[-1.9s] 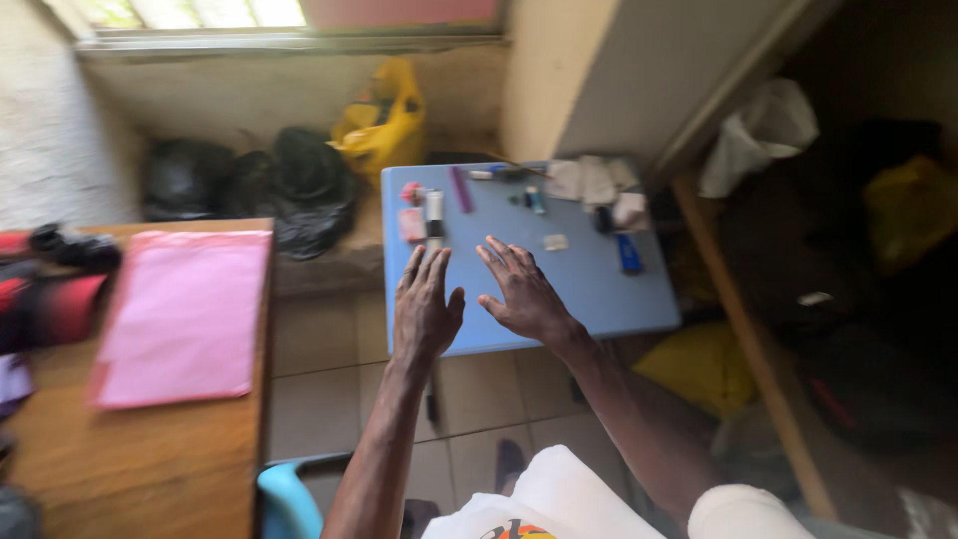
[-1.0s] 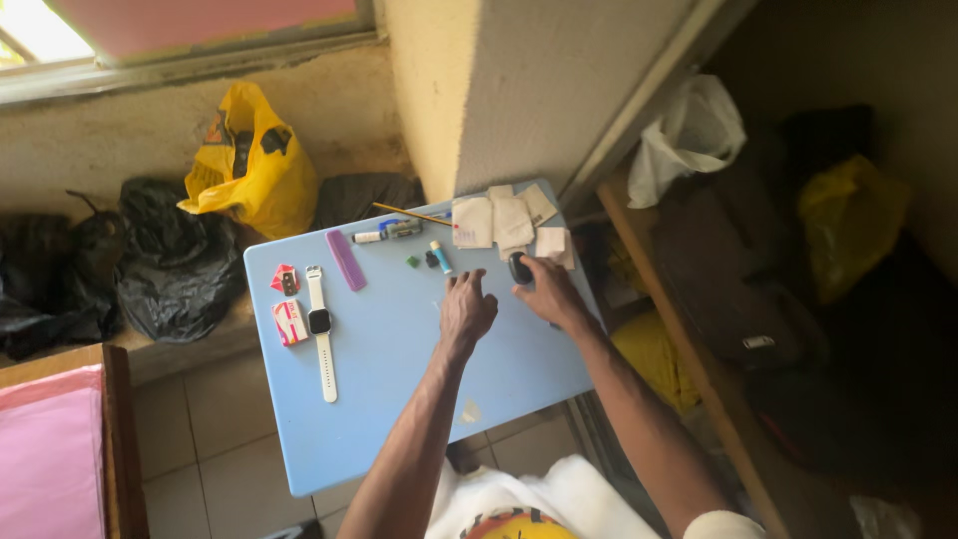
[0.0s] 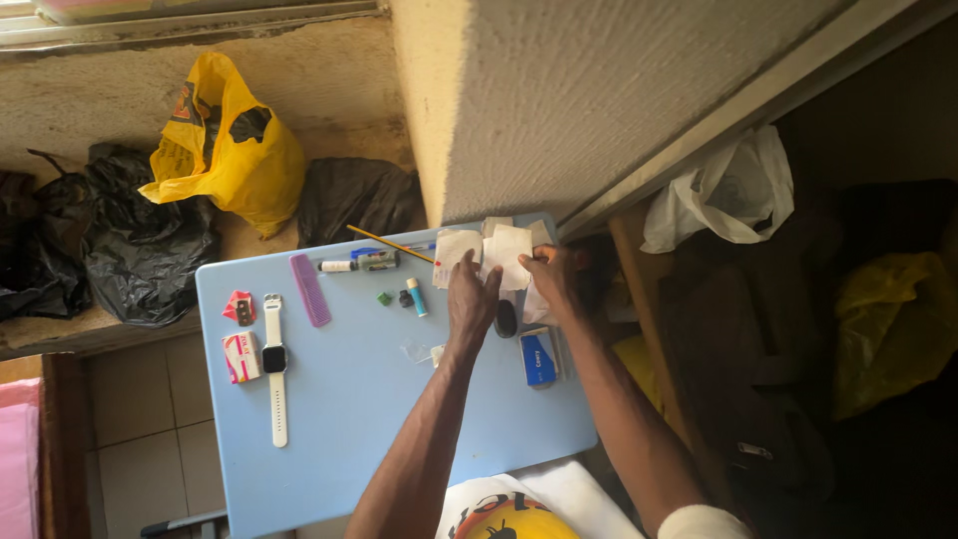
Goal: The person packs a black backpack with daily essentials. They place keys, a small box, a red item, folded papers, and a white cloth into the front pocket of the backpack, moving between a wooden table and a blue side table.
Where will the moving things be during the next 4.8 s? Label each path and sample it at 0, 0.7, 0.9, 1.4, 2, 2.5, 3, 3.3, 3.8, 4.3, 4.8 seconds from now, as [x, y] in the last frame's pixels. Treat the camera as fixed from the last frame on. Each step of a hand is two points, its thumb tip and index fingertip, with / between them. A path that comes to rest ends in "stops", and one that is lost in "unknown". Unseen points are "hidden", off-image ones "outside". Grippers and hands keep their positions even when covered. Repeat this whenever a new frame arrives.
folded white printed sheet: [507, 255] [497, 260] [476, 268] [453, 284] [409, 250] [420, 263] [408, 263] [414, 255] [417, 256] [396, 274] [389, 268]
left hand: [499, 272]/[473, 252] [485, 264]/[481, 270] [450, 261]/[452, 271] [420, 263]/[423, 270] [343, 276]/[368, 278] [398, 296]/[382, 265] [383, 303]/[375, 281] [397, 318]/[391, 289] [384, 324]/[355, 315] [386, 273]/[377, 257] [380, 307]/[374, 299]
right hand: [518, 257]/[523, 260] [491, 260]/[498, 256] [497, 253]/[487, 249] [477, 297]/[474, 237] [428, 267]/[435, 255] [431, 281]/[439, 257] [440, 283]/[453, 283] [465, 230]/[464, 238] [446, 219]/[459, 241] [412, 258]/[411, 251] [412, 262]/[402, 253]

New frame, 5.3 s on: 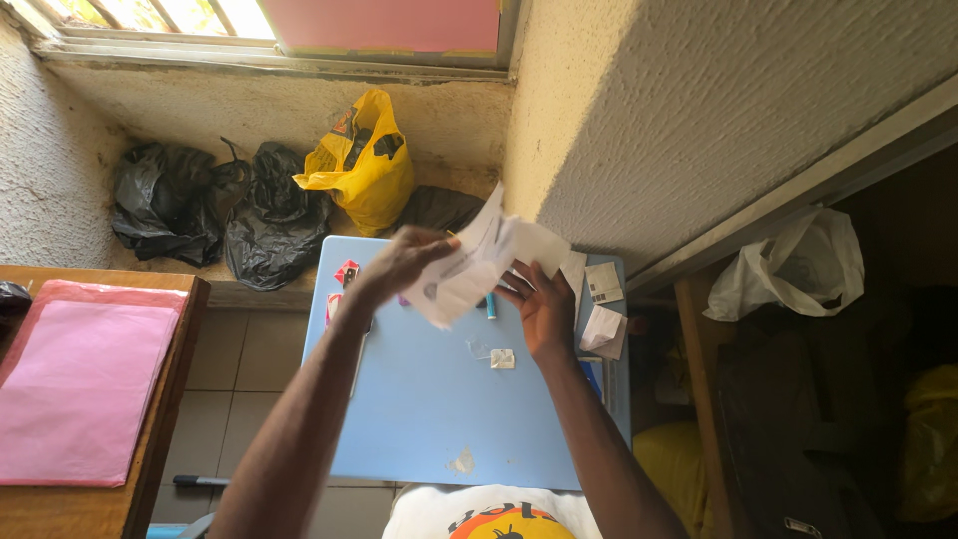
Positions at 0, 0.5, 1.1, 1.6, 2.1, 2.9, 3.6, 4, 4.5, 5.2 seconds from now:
folded white printed sheet: [479, 260] [474, 220] [477, 224] [468, 239] [470, 272] [494, 300] [499, 315] [497, 317] [499, 316] [457, 345]
small paper slip with dark print: [603, 281] [603, 281] [603, 281] [603, 281] [603, 281] [603, 281] [613, 277] [623, 275] [590, 278] hidden
left hand: [455, 247]/[457, 256] [432, 141]/[431, 134] [440, 142]/[443, 134] [443, 201]/[445, 203] [476, 279]/[478, 252] [488, 301]/[464, 264] [486, 314]/[487, 310] [483, 316]/[493, 322] [489, 315]/[495, 315] [448, 342]/[453, 335]
right hand: [537, 264]/[527, 249] [533, 298]/[526, 291] [532, 303]/[523, 297] [539, 284]/[519, 259] [467, 301]/[489, 261] [498, 300]/[500, 291] [598, 308]/[626, 303] [603, 289]/[628, 284] [594, 290]/[597, 289] [490, 332]/[472, 339]

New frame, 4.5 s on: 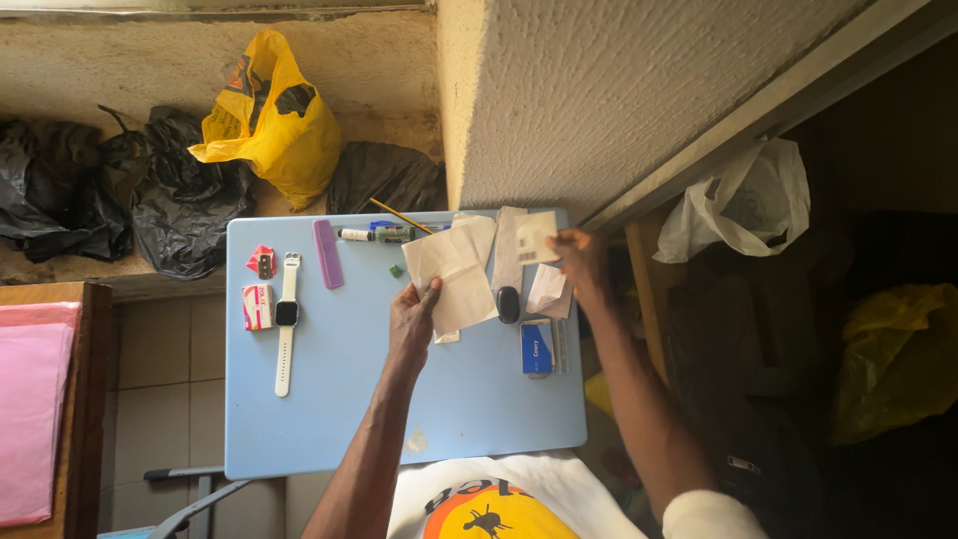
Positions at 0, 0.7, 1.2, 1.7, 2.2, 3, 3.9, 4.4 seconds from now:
folded white printed sheet: [449, 280] [405, 322] [250, 495] outside outside outside hidden hidden
left hand: [437, 281]/[445, 278] [394, 320]/[399, 310] [239, 527]/[243, 499] outside outside outside outside outside
right hand: [546, 237]/[549, 235] [438, 304]/[420, 312] [258, 457]/[247, 463] outside outside outside outside outside

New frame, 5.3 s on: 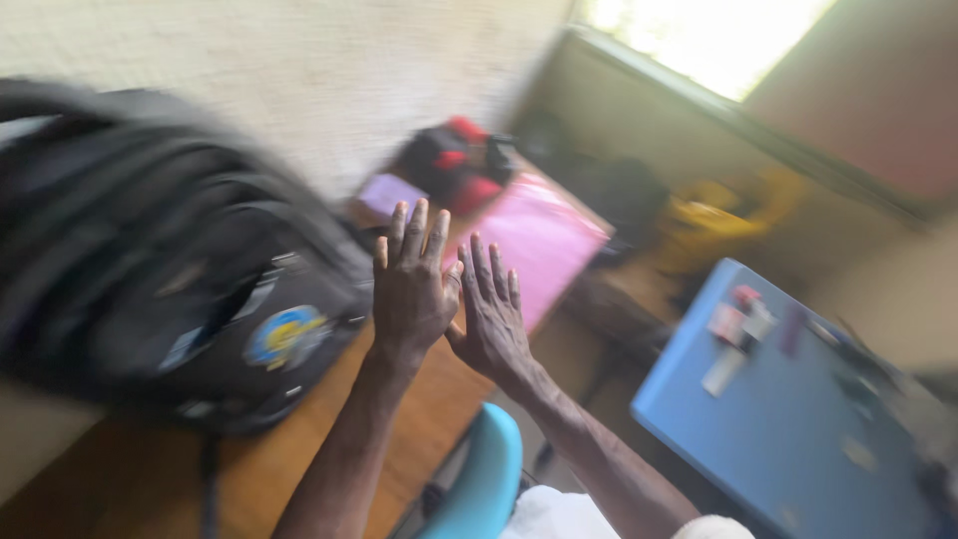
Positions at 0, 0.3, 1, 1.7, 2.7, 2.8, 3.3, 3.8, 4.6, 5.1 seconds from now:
left hand: [458, 263]/[439, 211] [660, 288]/[662, 224] [901, 360]/[907, 328] [890, 354]/[875, 344] [940, 288]/[931, 274] [916, 272]/[907, 260] [868, 245]/[853, 244] [805, 203]/[803, 211] [834, 222]/[811, 201] [908, 267]/[886, 262]
right hand: [444, 322]/[467, 248] [638, 314]/[706, 257] [898, 374]/outside [902, 361]/[907, 366] outside outside [956, 268]/outside [942, 283]/[956, 274] [918, 287]/[894, 283] [881, 276]/[877, 298]

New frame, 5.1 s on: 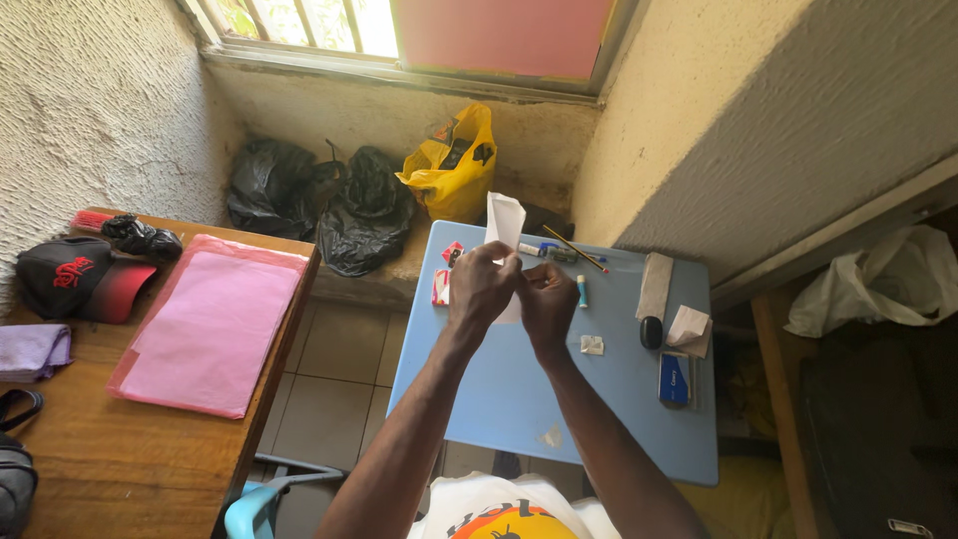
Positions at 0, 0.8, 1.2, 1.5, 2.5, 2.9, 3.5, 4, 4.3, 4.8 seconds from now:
folded white sheet with purple stamp: [504, 240] [455, 256] [462, 255] [462, 254] [498, 261] [470, 278] [452, 291] [358, 334] [243, 414] outside
left hand: [515, 256]/[511, 253] [399, 163]/[405, 161] [442, 151]/[444, 152] [435, 151]/[442, 150] [478, 285]/[478, 256] [458, 278]/[460, 241] [437, 276]/[429, 235] [345, 342]/[348, 331] [219, 430]/[218, 420] outside
right hand: [511, 268]/[524, 284] [514, 329]/[518, 331] [493, 350]/[496, 358] [494, 349]/[498, 356] [479, 283]/[470, 278] [456, 302]/[481, 266] [466, 294]/[461, 296] [379, 322]/[381, 299] [267, 376]/[264, 372] outside

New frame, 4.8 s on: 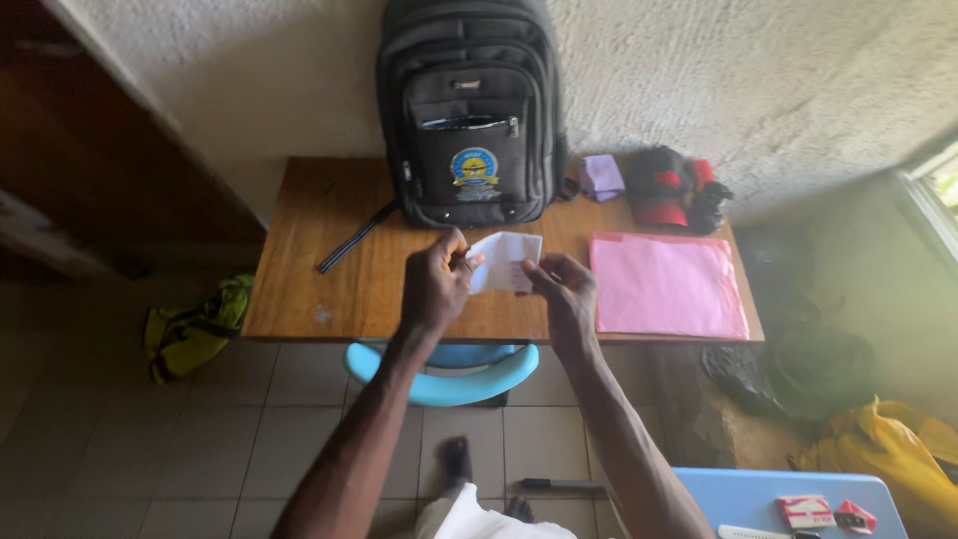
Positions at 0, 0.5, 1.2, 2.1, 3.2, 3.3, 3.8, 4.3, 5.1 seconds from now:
folded white sheet with purple stamp: [503, 262] [426, 121] [457, 141] hidden hidden hidden hidden hidden hidden
left hand: [482, 254]/[465, 260] [403, 114]/[400, 114] [438, 141]/[453, 141] [446, 178]/[448, 179] [832, 500]/[875, 501] outside outside outside outside
right hand: [529, 264]/[529, 264] [455, 165]/[463, 149] [455, 149]/[448, 131] [459, 156]/[454, 133] outside outside outside outside outside

